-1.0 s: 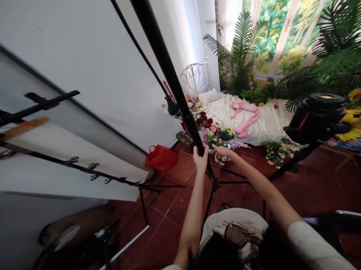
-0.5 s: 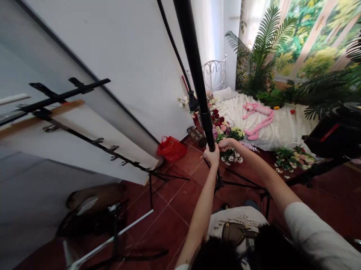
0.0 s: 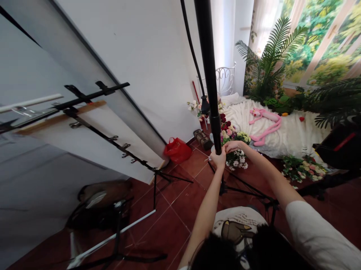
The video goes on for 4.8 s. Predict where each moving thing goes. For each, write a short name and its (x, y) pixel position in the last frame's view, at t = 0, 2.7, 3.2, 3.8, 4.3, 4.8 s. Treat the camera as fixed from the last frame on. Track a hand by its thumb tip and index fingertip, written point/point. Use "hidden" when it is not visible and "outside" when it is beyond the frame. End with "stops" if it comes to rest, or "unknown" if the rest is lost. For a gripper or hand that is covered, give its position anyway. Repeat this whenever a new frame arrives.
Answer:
black light stand with large dish reflector lamp: (213, 103) (214, 103) (248, 159) stops
black studio light with red stripe on stand: (344, 146) (344, 146) (344, 146) outside outside outside
left hand: (222, 146)/(223, 151) (224, 158)/(219, 156) (278, 182)/(276, 180) (330, 188)/(327, 185) (327, 188)/(326, 184) (320, 187)/(320, 180)
right hand: (222, 150)/(222, 149) (229, 152)/(230, 153) (294, 191)/(290, 192) (322, 195)/(323, 204) (326, 195)/(335, 196) (321, 172)/(323, 170)

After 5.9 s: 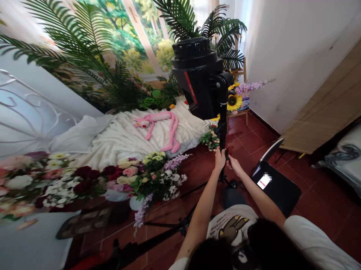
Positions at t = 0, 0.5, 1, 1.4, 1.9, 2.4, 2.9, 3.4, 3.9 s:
black light stand with large dish reflector lamp: (133, 251) (133, 251) (133, 251) hidden hidden outside outside outside hidden
black studio light with red stripe on stand: (200, 81) (202, 85) (161, 135) stops
left hand: (223, 149)/(224, 148) (223, 149)/(224, 147) (195, 210)/(196, 215) (121, 259)/(114, 258) (126, 249)/(117, 256) (126, 249)/(118, 257) (126, 250)/(117, 257) (118, 263)/(106, 263) unknown
right hand: (227, 155)/(229, 162) (226, 159)/(232, 160) (219, 161)/(219, 160) (123, 225)/(134, 225) (90, 256)/(111, 244) (105, 250)/(102, 249) outside outside outside

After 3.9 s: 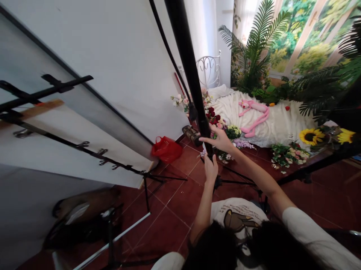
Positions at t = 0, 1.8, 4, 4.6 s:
black light stand with large dish reflector lamp: (193, 83) (215, 158) stops
black studio light with red stripe on stand: (350, 105) (350, 105) (351, 129) (348, 126)
right hand: (200, 142)/(199, 131) (257, 158)/(254, 160) unknown

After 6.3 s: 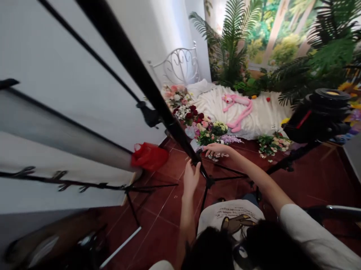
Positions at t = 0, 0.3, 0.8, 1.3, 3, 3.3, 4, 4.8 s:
black light stand with large dish reflector lamp: (155, 97) (162, 96) (164, 97) (157, 101) (157, 98) (229, 152) stops
black studio light with red stripe on stand: (319, 118) (319, 118) (319, 118) (319, 118) (319, 118) (319, 118) (309, 117) (310, 117)
right hand: (203, 149)/(205, 151) (196, 150)/(197, 149) (204, 154)/(203, 151) (174, 140)/(167, 125) (202, 148)/(203, 150) (241, 156)/(240, 158) (292, 167)/(288, 166) (290, 157)/(291, 155)

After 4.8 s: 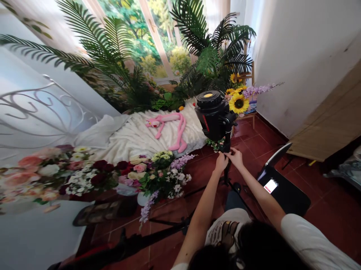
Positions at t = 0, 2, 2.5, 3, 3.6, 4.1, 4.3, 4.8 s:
black light stand with large dish reflector lamp: (121, 248) (121, 248) (121, 248) hidden hidden hidden hidden outside
black studio light with red stripe on stand: (214, 116) (210, 74) (210, 74) hidden hidden hidden hidden hidden
left hand: (229, 154)/(229, 152) (218, 179)/(220, 180) (145, 245)/(144, 243) (121, 251)/(119, 245) (120, 253)/(118, 244) stops
right hand: (226, 152)/(226, 148) (223, 172)/(221, 173) (149, 217)/(156, 215) unknown

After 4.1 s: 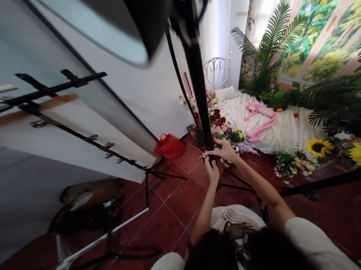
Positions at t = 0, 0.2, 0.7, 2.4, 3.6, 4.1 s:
black light stand with large dish reflector lamp: (197, 79) (200, 87) (202, 89) (223, 161) stops
black studio light with red stripe on stand: hidden hidden hidden outside (357, 127) (341, 142)
left hand: (212, 160)/(211, 155) (212, 160)/(211, 156) (212, 160)/(212, 156) (320, 183)/(320, 183) (321, 191)/(318, 182) (316, 187)/(318, 186)
right hand: (206, 153)/(206, 145) (203, 144)/(203, 132) (217, 154)/(215, 152) (311, 198)/(309, 196) (333, 176)/(346, 169) (326, 191)/(332, 188)

